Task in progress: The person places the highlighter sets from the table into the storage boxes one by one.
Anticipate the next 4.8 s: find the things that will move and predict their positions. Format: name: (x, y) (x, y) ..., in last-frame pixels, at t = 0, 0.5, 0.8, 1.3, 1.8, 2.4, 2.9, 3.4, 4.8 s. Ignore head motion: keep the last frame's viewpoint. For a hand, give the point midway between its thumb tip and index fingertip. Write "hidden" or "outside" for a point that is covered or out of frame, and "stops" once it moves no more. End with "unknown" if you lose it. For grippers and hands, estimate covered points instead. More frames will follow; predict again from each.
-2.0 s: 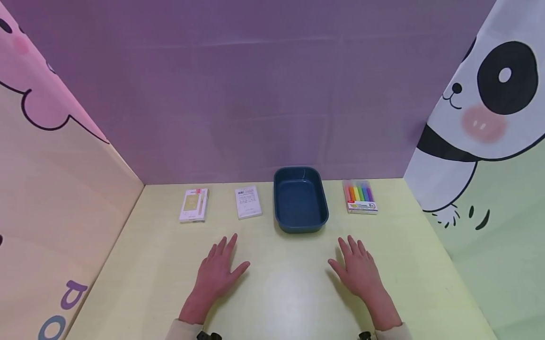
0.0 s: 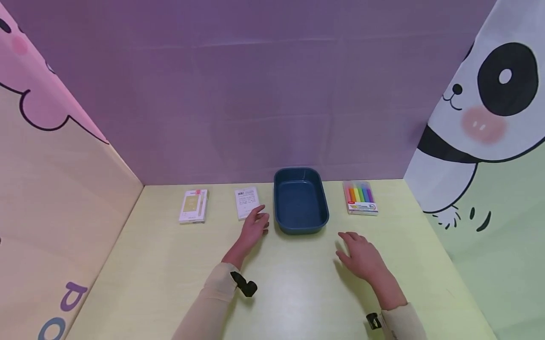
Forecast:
left hand: (259, 209) (262, 201) (262, 200) (267, 197) stops
right hand: (329, 241) (330, 237) (330, 237) (334, 229) (337, 225) (342, 217) (346, 206) (348, 196) (351, 193)

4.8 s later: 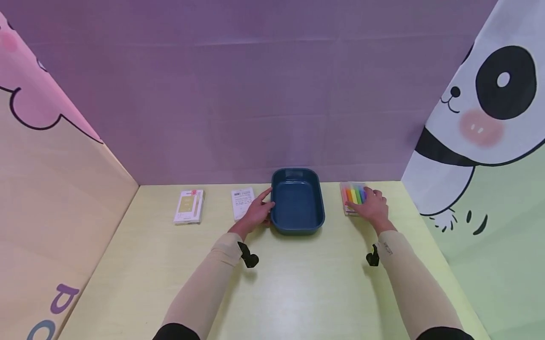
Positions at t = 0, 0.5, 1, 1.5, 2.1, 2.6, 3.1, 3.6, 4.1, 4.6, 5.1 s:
clear pack of rainbow highlighters: (356, 198) (356, 199) (356, 199) (356, 199) (355, 199) (353, 197) (349, 192) (341, 186) (331, 181) (320, 178) (312, 177)
right hand: (348, 195) (344, 195) (343, 197) (344, 199) (345, 199) (344, 195) (340, 192) (332, 186) (325, 181) (314, 180) (305, 178)

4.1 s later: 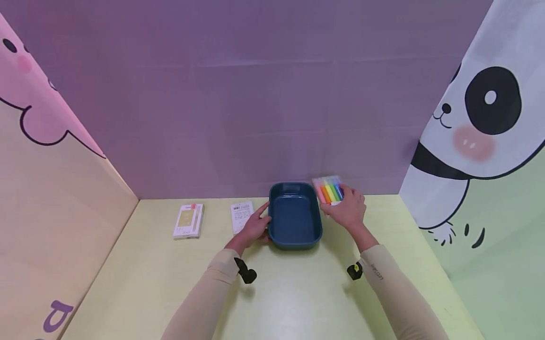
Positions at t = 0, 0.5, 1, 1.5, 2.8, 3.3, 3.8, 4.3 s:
clear pack of rainbow highlighters: (330, 193) (319, 190) (310, 189) (301, 191) (291, 199) (291, 214) stops
right hand: (323, 194) (312, 192) (304, 190) (295, 192) (286, 200) (300, 193) (311, 198) (313, 200)

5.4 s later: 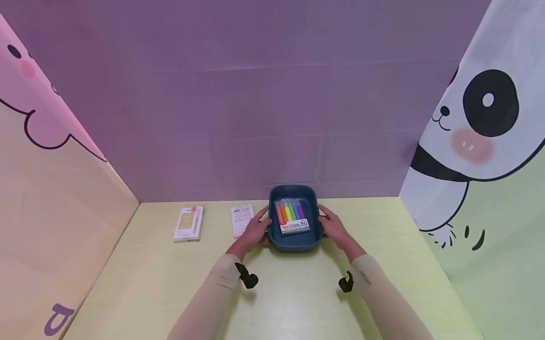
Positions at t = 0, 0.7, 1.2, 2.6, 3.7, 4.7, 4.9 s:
left hand: (263, 211) (261, 213) (252, 214) (243, 215) (237, 219) (238, 227) (239, 226)

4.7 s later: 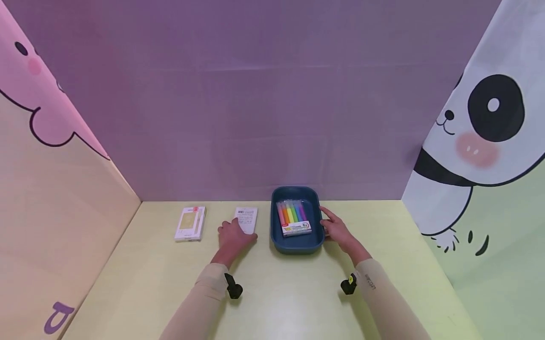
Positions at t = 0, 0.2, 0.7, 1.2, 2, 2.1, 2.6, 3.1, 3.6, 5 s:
white box with printed text: (245, 222) (247, 222) (251, 217) (257, 214) (271, 207) (273, 206) (280, 205) (288, 203) (292, 205) (293, 215)
left hand: (240, 228) (240, 227) (243, 222) (247, 220) (261, 213) (263, 213) (271, 212) (277, 210) (281, 211) (283, 207)

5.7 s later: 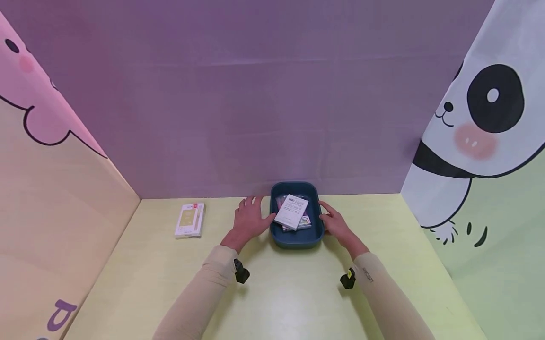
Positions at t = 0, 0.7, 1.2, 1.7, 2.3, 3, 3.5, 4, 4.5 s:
left hand: (261, 203) (246, 208) (235, 209) (224, 209) (213, 209) (199, 209) (186, 212) (185, 216) (187, 222)

